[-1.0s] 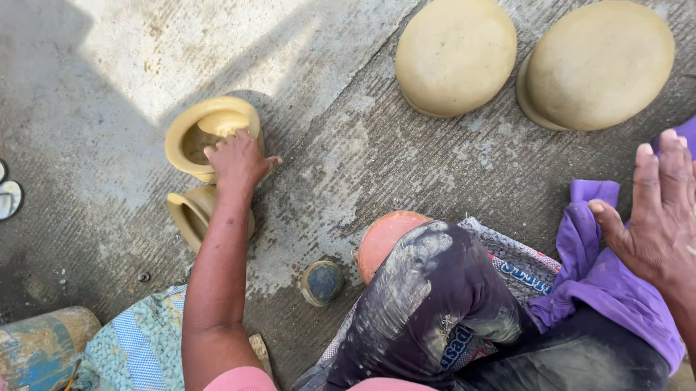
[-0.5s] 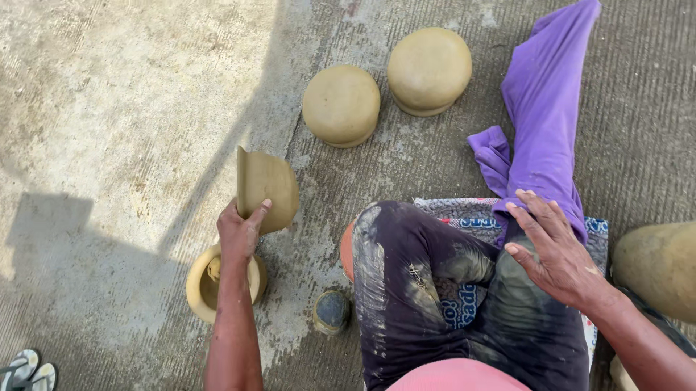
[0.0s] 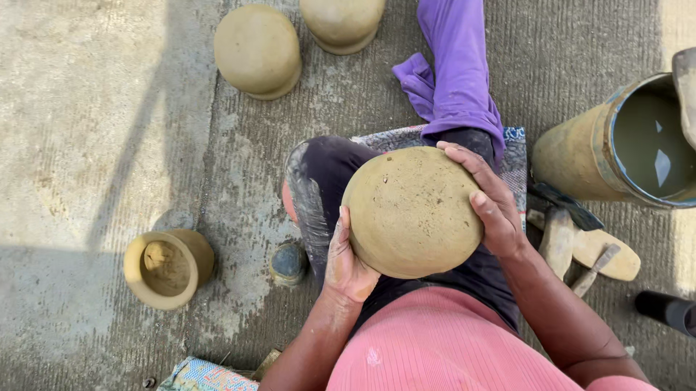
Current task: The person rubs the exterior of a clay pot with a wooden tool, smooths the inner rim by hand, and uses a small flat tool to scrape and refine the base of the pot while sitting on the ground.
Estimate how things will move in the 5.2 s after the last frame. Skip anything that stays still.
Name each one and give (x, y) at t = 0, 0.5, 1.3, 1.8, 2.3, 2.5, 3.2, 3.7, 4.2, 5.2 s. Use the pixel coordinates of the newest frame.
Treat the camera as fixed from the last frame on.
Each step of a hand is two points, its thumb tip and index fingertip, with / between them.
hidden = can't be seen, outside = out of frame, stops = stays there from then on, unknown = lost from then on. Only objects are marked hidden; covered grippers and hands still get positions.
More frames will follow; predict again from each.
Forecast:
tan clay pot: (413, 212) (423, 240) (431, 246) (420, 242) (395, 218) (400, 197) (399, 200) (412, 198) (425, 194) (423, 195)
round dark gray stone: (288, 263) (288, 263) (288, 263) (288, 263) (288, 263) (288, 263) (264, 250) (268, 251) (253, 241) (351, 284)
left hand: (338, 209)/(370, 195) (370, 232)/(395, 231) (386, 244)/(408, 246) (373, 233)/(397, 231) (345, 214)/(374, 200) (333, 219)/(386, 219) (285, 258)/(248, 233) (286, 262)/(252, 236) (271, 252)/(241, 228) (316, 259)/(368, 255)
right hand: (483, 195)/(451, 149) (469, 240)/(466, 213) (487, 232)/(482, 220) (528, 240)/(518, 225) (612, 203)/(631, 171) (543, 242)/(567, 212) (516, 237)/(536, 215) (450, 237)/(433, 197) (473, 242)/(486, 177) (452, 239)/(438, 195)

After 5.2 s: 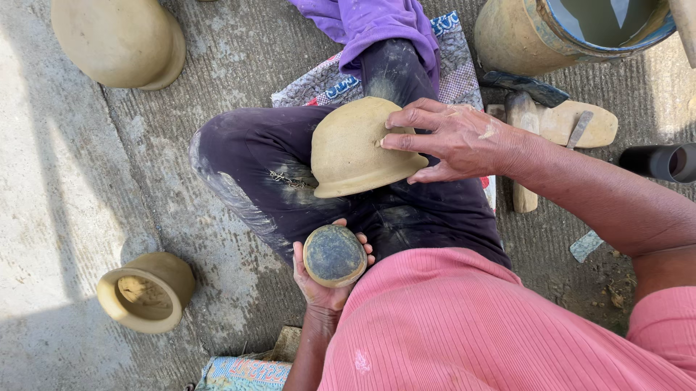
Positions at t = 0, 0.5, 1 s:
right hand: (415, 182)/(381, 143) (416, 175)/(368, 136) (399, 189)/(345, 167)

